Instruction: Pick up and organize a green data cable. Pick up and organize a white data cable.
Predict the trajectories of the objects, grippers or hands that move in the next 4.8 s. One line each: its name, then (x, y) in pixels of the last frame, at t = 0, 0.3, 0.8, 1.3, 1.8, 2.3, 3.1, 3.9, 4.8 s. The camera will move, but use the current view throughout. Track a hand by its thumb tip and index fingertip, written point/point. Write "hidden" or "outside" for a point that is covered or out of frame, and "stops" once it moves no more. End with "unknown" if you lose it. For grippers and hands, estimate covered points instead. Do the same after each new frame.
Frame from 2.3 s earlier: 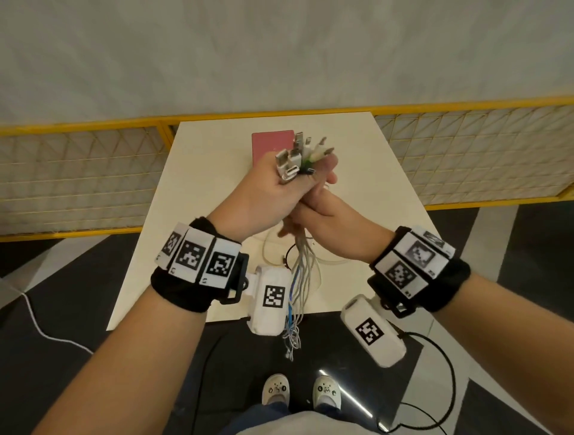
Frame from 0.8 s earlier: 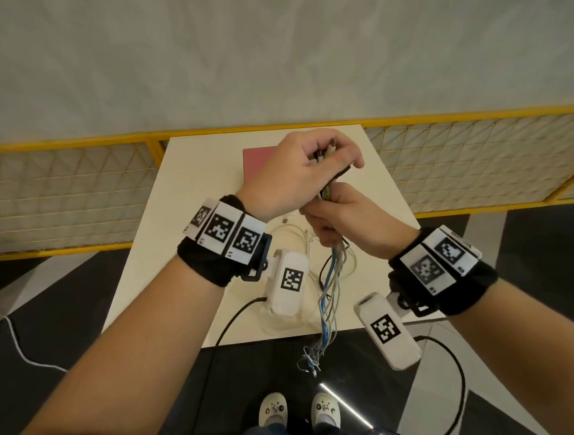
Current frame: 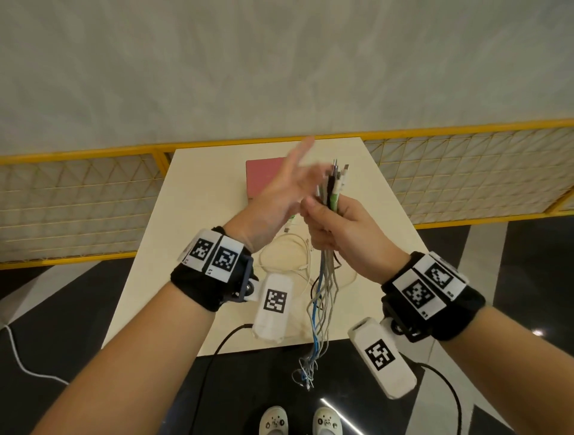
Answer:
bundle of data cables: (326, 260) (315, 260) (285, 245) (242, 265) (233, 258) (237, 255) (226, 222) (231, 233) (232, 228)
thin white data cable: (311, 212) (311, 212) (311, 212) (311, 212) (297, 254) (301, 225) (270, 212) (306, 173) (309, 141)
left hand: (328, 165)/(326, 141) (333, 192)/(326, 223) (270, 123)/(282, 154) (262, 182)/(254, 214) (232, 191)/(229, 211) (236, 182)/(248, 203) (204, 128)/(218, 150) (242, 152)/(247, 130) (239, 142)/(253, 135)
right hand: (302, 208)/(305, 222) (304, 227)/(291, 228) (289, 288)/(292, 285) (306, 299)/(299, 296) (307, 266)/(310, 273) (313, 237)/(308, 232) (320, 246)/(317, 259) (324, 180)/(324, 195) (322, 142)/(320, 158)

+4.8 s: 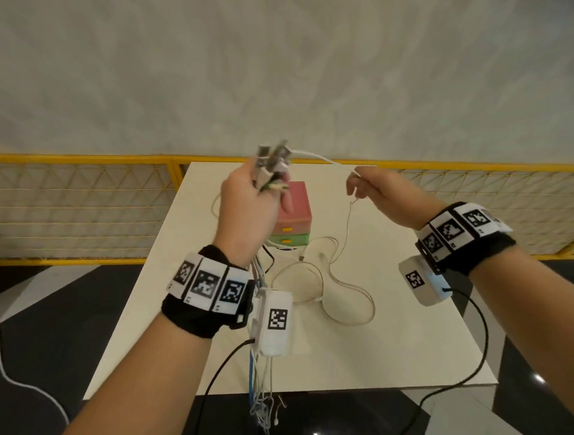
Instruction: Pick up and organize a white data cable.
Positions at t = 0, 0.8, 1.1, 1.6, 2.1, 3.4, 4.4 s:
bundle of data cables: (258, 269) (253, 292) (281, 341) (345, 378) (369, 406) (266, 304) (290, 304)
thin white data cable: (352, 184) (355, 262) (360, 405) hidden hidden hidden hidden
thick white data cable: (323, 287) (323, 287) (323, 287) hidden hidden (308, 287) (338, 292)
left hand: (273, 176)/(291, 172) (263, 183)/(270, 181) (322, 224)/(306, 269) (391, 267)/(382, 306) (406, 282)/(382, 255) (277, 209)/(266, 242) (318, 240)/(322, 252)
right hand: (355, 178)/(351, 194) (361, 257)/(349, 264) (336, 341)/(323, 341) (317, 311)/(330, 342) (341, 305)/(340, 329) (314, 311)/(301, 293) (318, 249)/(330, 238)

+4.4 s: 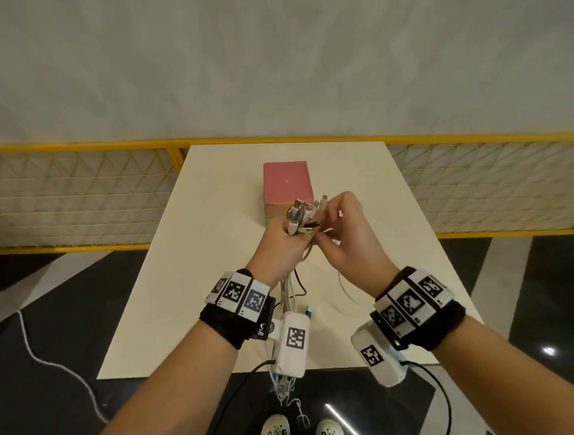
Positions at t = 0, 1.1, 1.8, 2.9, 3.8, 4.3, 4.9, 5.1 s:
bundle of data cables: (289, 287) (261, 295) (271, 316) (250, 305) (303, 324) (298, 327) (337, 358) (335, 355)
thick white data cable: (339, 274) (368, 227) (343, 264) (332, 301) (340, 360) (365, 379) hidden hidden
left hand: (317, 222)/(321, 233) (273, 181)/(270, 167) (281, 176)/(286, 191) (297, 195)/(298, 216) (339, 197)/(321, 251) (338, 214)/(330, 263) (362, 251)/(338, 254) (358, 237)/(343, 252)
right hand: (317, 231)/(329, 219) (393, 231)/(382, 242) (360, 273)/(342, 280) (366, 351)/(339, 333) (310, 313)/(308, 326) (336, 316)/(311, 295) (302, 296)/(328, 304) (306, 293)/(334, 305)

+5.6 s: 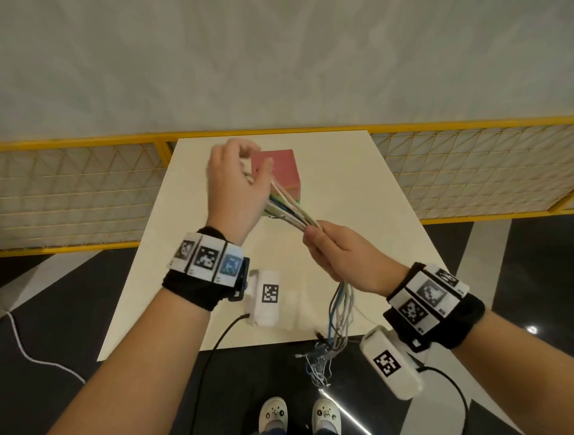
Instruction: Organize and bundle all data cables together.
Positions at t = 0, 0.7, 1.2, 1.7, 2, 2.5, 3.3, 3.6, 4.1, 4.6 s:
bundle of data cables: (303, 220) (307, 216) (319, 219) (315, 196) (305, 193) (303, 194) (309, 198) (302, 150) (275, 130) (258, 131)
left hand: (266, 154)/(260, 158) (254, 157)/(260, 166) (326, 176)/(322, 174) (319, 161)/(307, 187) (282, 151)/(286, 154) (293, 158)/(290, 165) (311, 180)/(301, 200) (297, 146)/(294, 154) (248, 102)/(254, 120) (209, 89)/(221, 120)
right hand: (308, 225)/(315, 250) (330, 228)/(340, 249) (317, 212)/(321, 233) (316, 199)/(319, 211) (309, 204)/(318, 218) (301, 201)/(301, 205) (311, 202)/(314, 203) (313, 175)/(309, 166) (341, 205)/(332, 196) (347, 197)/(349, 200)

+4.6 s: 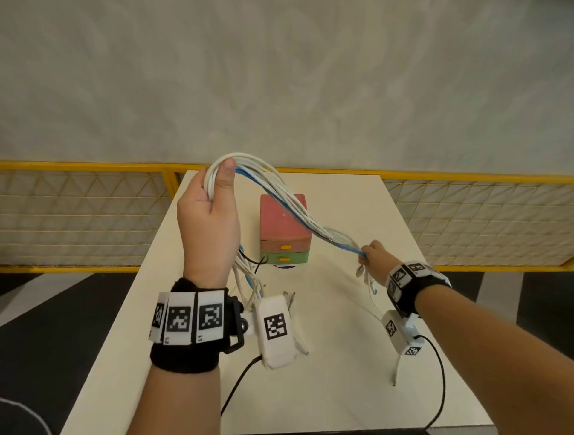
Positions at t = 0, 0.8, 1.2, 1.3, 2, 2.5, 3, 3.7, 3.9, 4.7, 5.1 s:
bundle of data cables: (274, 187) (321, 263) (338, 244) (340, 244) (346, 250) (348, 250) (338, 249) (338, 289) (343, 290) (349, 301) (340, 304)
left hand: (227, 156)/(237, 189) (315, 242)/(312, 227) (320, 254)/(314, 267) (320, 248)/(318, 259) (319, 252)/(317, 248) (315, 258)/(312, 264) (341, 256)/(326, 258) (331, 249)/(340, 235) (347, 237)/(362, 206) (339, 228)/(353, 234) (352, 197)/(358, 192)
right hand: (362, 256)/(363, 258) (311, 266)/(297, 220) (343, 236)/(341, 234) (347, 246)/(343, 237) (363, 264)/(359, 245) (370, 259)/(367, 255) (346, 249)/(341, 246) (325, 248)/(320, 255) (334, 237)/(334, 253) (339, 253)/(333, 266) (336, 253)/(332, 267)

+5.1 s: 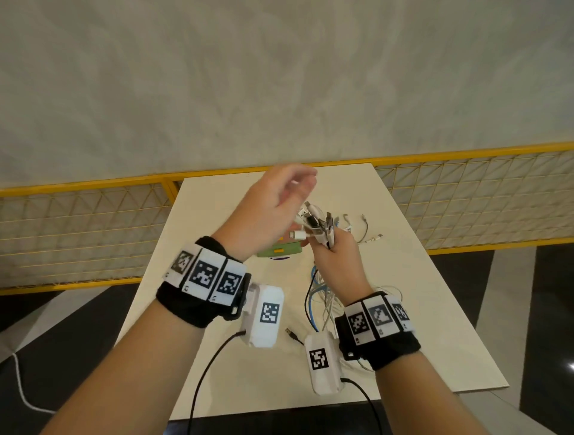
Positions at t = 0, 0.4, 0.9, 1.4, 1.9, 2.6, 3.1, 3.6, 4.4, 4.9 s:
bundle of data cables: (317, 280) (320, 278) (315, 287) (319, 280) (319, 266) (307, 210) (304, 197) (290, 205) (263, 196) (237, 180)
left hand: (310, 178)/(319, 173) (311, 190)/(325, 189) (344, 213)/(339, 224) (332, 199)/(318, 215) (298, 169)/(302, 166) (287, 210)/(278, 221) (285, 196)/(293, 210) (320, 210)/(313, 216) (274, 181)/(284, 209) (252, 152)/(247, 189)

